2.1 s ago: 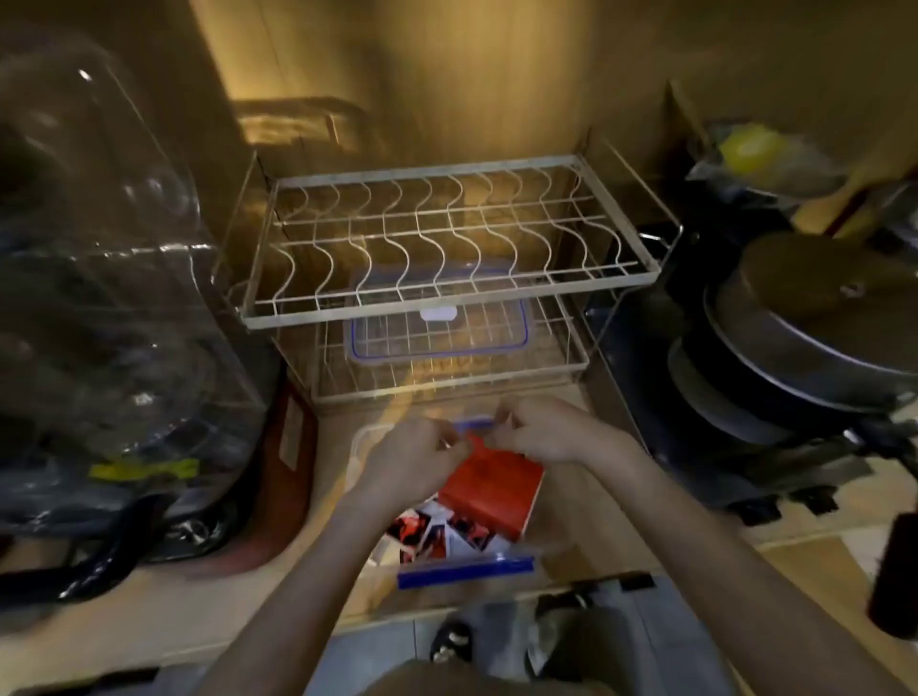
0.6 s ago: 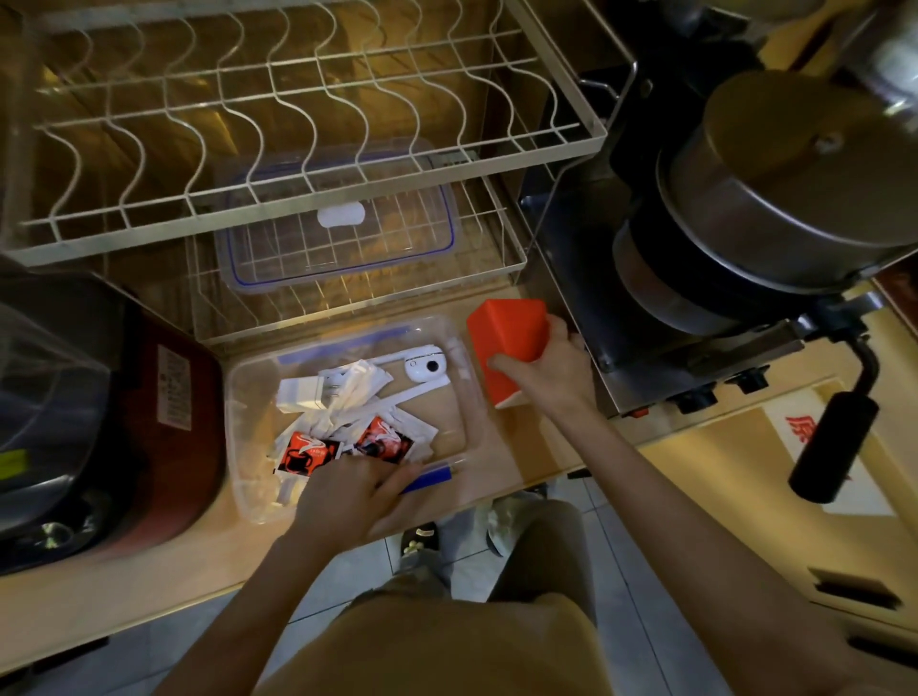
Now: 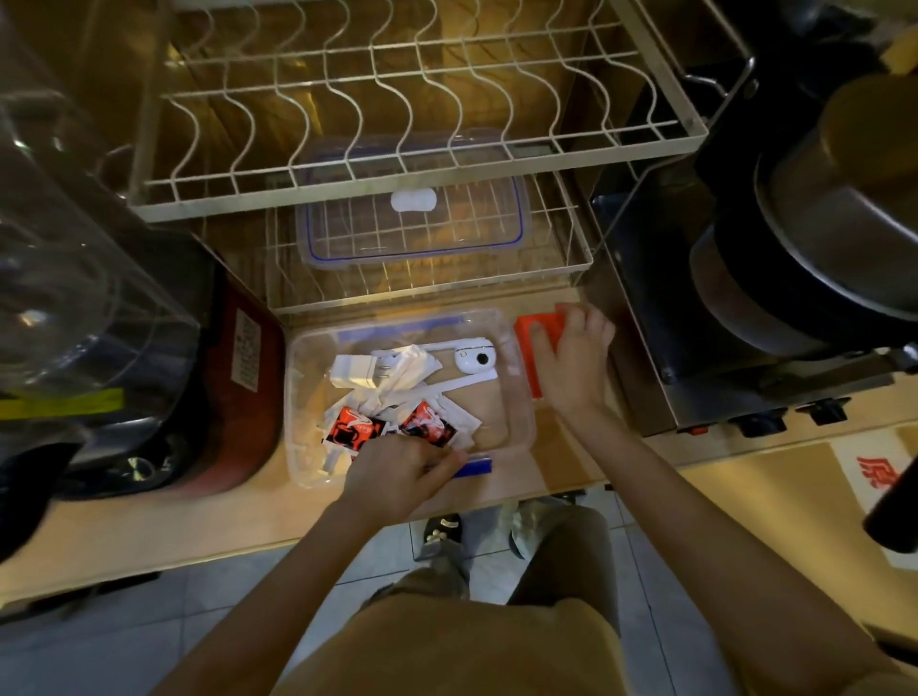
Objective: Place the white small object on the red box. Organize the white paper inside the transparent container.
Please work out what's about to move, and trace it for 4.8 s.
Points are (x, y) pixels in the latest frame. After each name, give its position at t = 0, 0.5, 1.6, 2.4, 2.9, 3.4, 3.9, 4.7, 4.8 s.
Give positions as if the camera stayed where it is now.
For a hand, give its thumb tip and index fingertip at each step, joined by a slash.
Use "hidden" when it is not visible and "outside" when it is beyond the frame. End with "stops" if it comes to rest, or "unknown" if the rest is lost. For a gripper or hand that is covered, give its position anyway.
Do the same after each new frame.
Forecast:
white charger plug: (353, 370) (351, 370) (549, 310) (562, 318) stops
white oval earbud case: (475, 356) (475, 356) (483, 356) (475, 345) (559, 367) (555, 359) (564, 361) stops
red and black sachets: (390, 426) (390, 426) hidden hidden hidden hidden (395, 427) (386, 422) (377, 407)
left hand: (462, 448)/(427, 484) (398, 416)/(375, 394) (482, 365)/(472, 333) (500, 352)/(470, 324) (580, 372)/(568, 335) (470, 379)/(466, 355) (384, 437)/(363, 402) (361, 414)/(355, 402) (361, 401)/(356, 396)
right hand: (537, 320)/(559, 307) (372, 379)/(371, 344) (539, 332)/(570, 313) (569, 337)/(582, 307) (592, 362)/(586, 347) (535, 343)/(542, 320) (413, 442)/(427, 396) (426, 409)/(424, 399) (419, 391)/(419, 386)

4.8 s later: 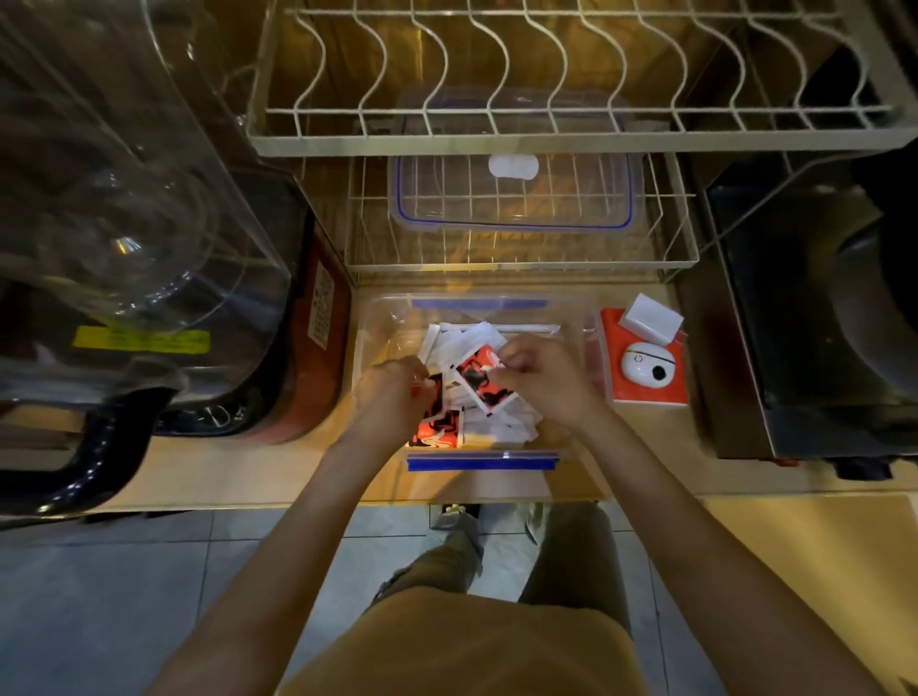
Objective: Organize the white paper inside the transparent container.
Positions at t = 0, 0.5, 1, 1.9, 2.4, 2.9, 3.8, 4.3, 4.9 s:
red and black sachets: (462, 390) (443, 372) (397, 380) (493, 383) (546, 377) (592, 377) (580, 394) (557, 415) (555, 416)
bundle of white paper-wrapped sticks: (459, 349) (459, 349) (459, 349) (459, 349) (459, 349) (459, 349) (459, 349) (459, 349) (476, 378)
left hand: (430, 376)/(423, 370) (443, 366)/(451, 364) (388, 376)/(396, 353) (472, 372)/(491, 360) (527, 387)/(535, 376) (564, 398)/(568, 380) (525, 432)/(534, 410) (522, 405)/(529, 384) (446, 388)/(457, 324)
right hand: (491, 374)/(492, 369) (447, 378)/(464, 377) (434, 422)/(439, 400) (502, 369)/(509, 365) (601, 365)/(601, 367) (579, 371)/(564, 336) (588, 375)/(563, 360) (545, 375)/(538, 388) (520, 366)/(516, 354)

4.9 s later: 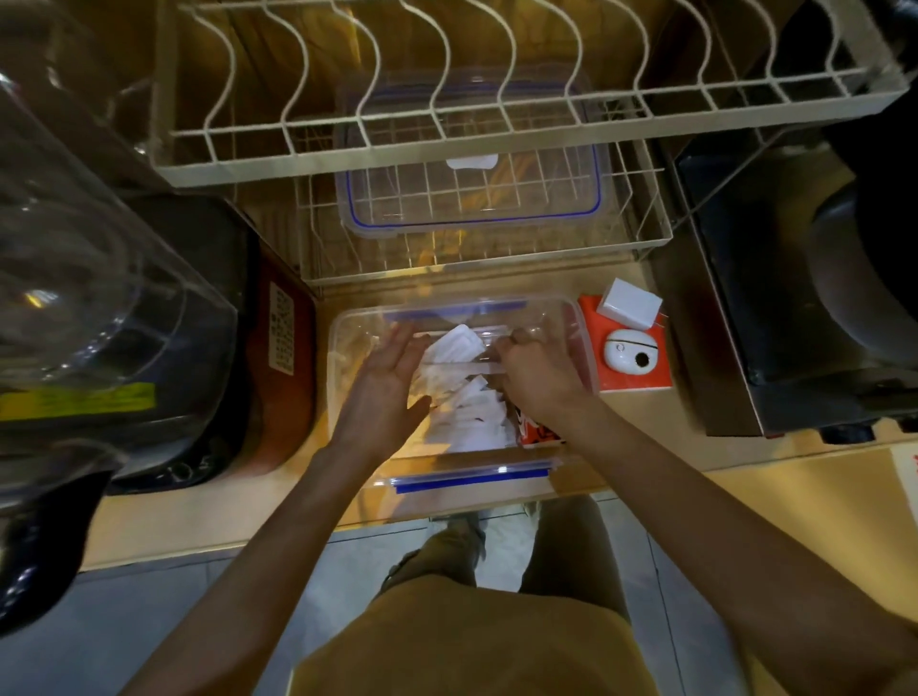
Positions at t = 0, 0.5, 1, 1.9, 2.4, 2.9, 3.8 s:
bundle of white paper-wrapped sticks: (456, 387) (447, 387) (447, 385) (480, 387) (481, 392) (471, 413) (483, 422)
left hand: (427, 398)/(431, 330) (416, 410)/(399, 348) (406, 392)/(410, 352) (474, 410)/(484, 393) (482, 392)/(466, 329) (460, 403)/(464, 366) (446, 435)/(472, 375)
right hand: (501, 367)/(496, 353) (494, 376)/(480, 362) (475, 417)/(460, 414) (521, 396)/(502, 378) (514, 434)/(498, 374) (496, 398)/(485, 391) (516, 388)/(504, 389)

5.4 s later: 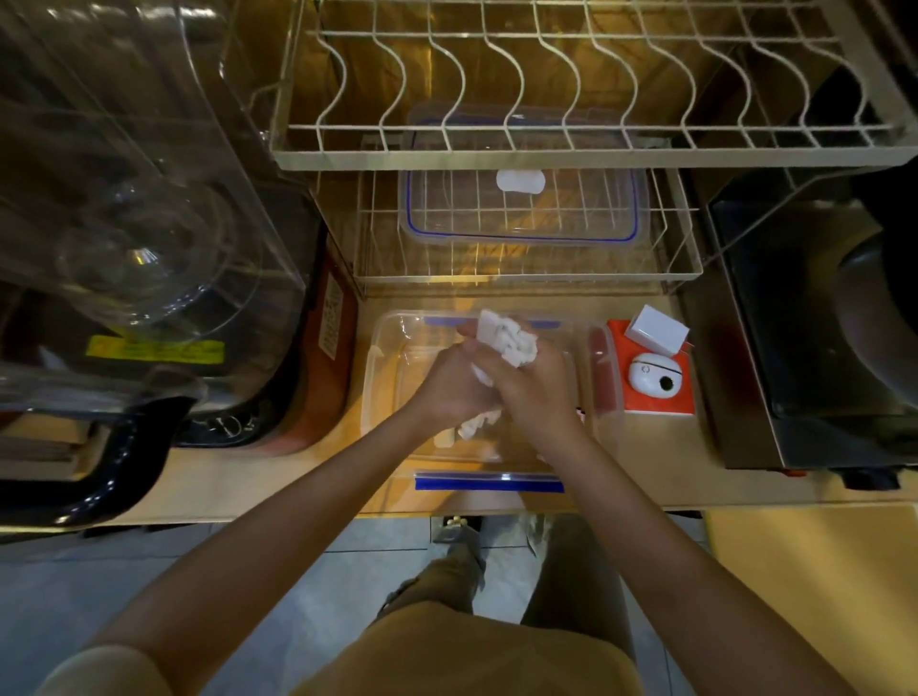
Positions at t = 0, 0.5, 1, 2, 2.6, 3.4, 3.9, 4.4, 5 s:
bundle of white paper-wrapped sticks: (495, 359) (507, 345) (504, 358) (520, 363) (478, 423) (472, 435) (478, 434) stops
left hand: (520, 392)/(521, 355) (532, 399)/(530, 358) (517, 379)/(515, 344) (529, 391)/(526, 374) (483, 437)/(478, 415) (481, 438)/(469, 418) (481, 433)/(468, 417) (482, 432)/(460, 412) (479, 429)/(455, 420)
right hand: (470, 342)/(467, 328) (477, 326)/(486, 306) (487, 345)/(486, 334) (512, 336)/(522, 330) (488, 422)/(484, 401) (467, 452)/(476, 443) (499, 428)/(484, 428) (500, 426)/(482, 406) (506, 421)/(487, 393)

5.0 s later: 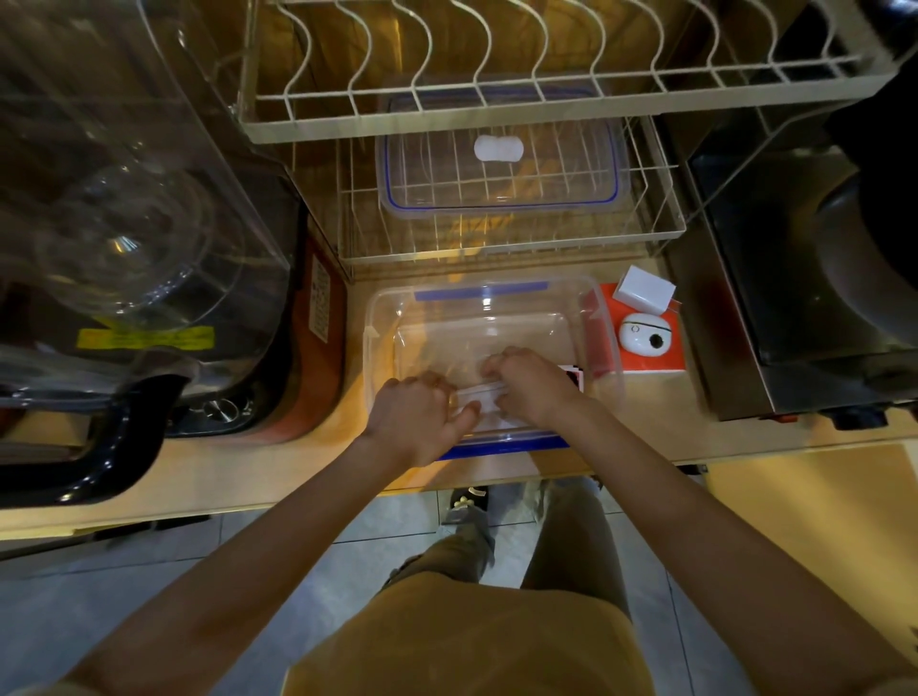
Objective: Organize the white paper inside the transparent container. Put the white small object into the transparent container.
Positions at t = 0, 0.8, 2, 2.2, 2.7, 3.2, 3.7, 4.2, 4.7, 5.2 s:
white charger plug: (644, 290) (644, 290) (651, 293) (651, 284) (540, 304) (511, 344) (511, 344) (508, 331) (512, 330) (520, 326)
white oval earbud case: (645, 336) (645, 336) (643, 331) (656, 330) (620, 289) (539, 321) (539, 322) (542, 318) (551, 320) (552, 322)
bundle of white paper-wrapped sticks: (476, 403) (496, 403) (476, 407) stops
left hand: (475, 401)/(452, 396) (493, 396)/(483, 364) (642, 292)/(662, 266) (640, 289)/(658, 261) (529, 322)/(556, 292) (496, 339)/(529, 325) (479, 366)/(509, 337) (484, 354)/(495, 335) (505, 355)/(505, 328) (508, 348)/(515, 322)
right hand: (502, 393)/(481, 367) (540, 345)/(526, 322) (626, 332)/(666, 309) (637, 330)/(673, 316) (602, 296)/(630, 271) (540, 329)/(557, 289) (533, 327)/(544, 306) (537, 347)/(532, 327) (538, 350)/(536, 331) (533, 359)/(535, 342)

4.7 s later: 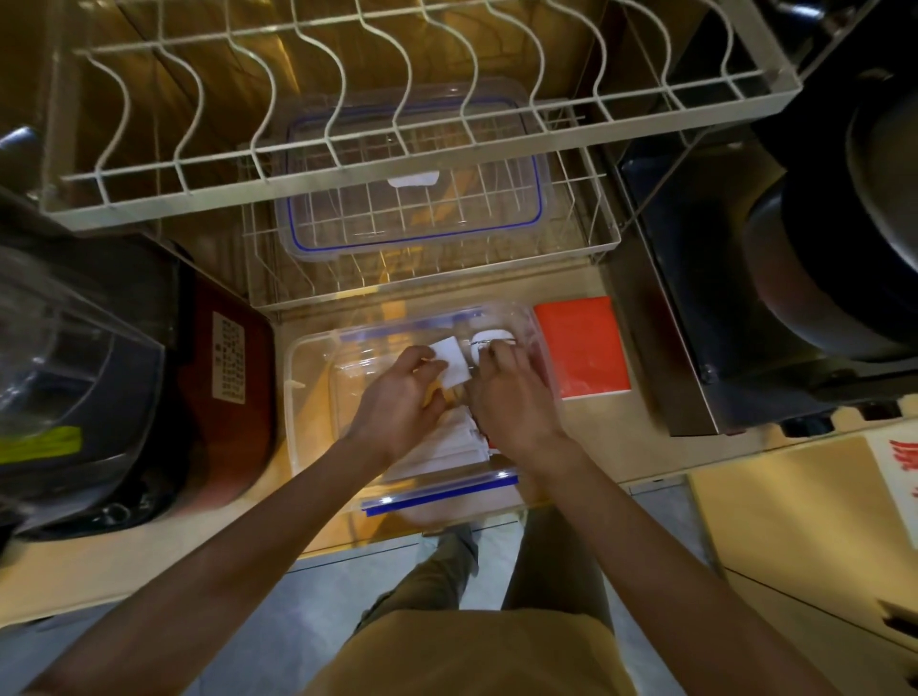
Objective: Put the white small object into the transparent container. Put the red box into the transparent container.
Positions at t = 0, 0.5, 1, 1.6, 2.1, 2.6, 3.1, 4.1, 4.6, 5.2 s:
flat red box: (582, 347) (582, 347) (582, 347) (587, 350) (611, 334) (548, 288) (380, 385) (374, 390) stops
left hand: (443, 390)/(443, 359) (446, 382)/(454, 352) (505, 332)/(511, 322) (585, 339)/(567, 309) (599, 307)/(607, 267) (492, 280)/(487, 222) (338, 407)/(327, 370) (360, 435)/(357, 381) (344, 427)/(356, 371) (376, 443)/(378, 430)
right hand: (478, 380)/(478, 357) (475, 390)/(479, 369) (554, 333)/(546, 316) (604, 387)/(593, 400) (606, 365)/(608, 372) (580, 306)/(598, 278) (418, 378)/(420, 346) (415, 402)/(412, 370) (415, 416)/(412, 369) (454, 424)/(439, 417)

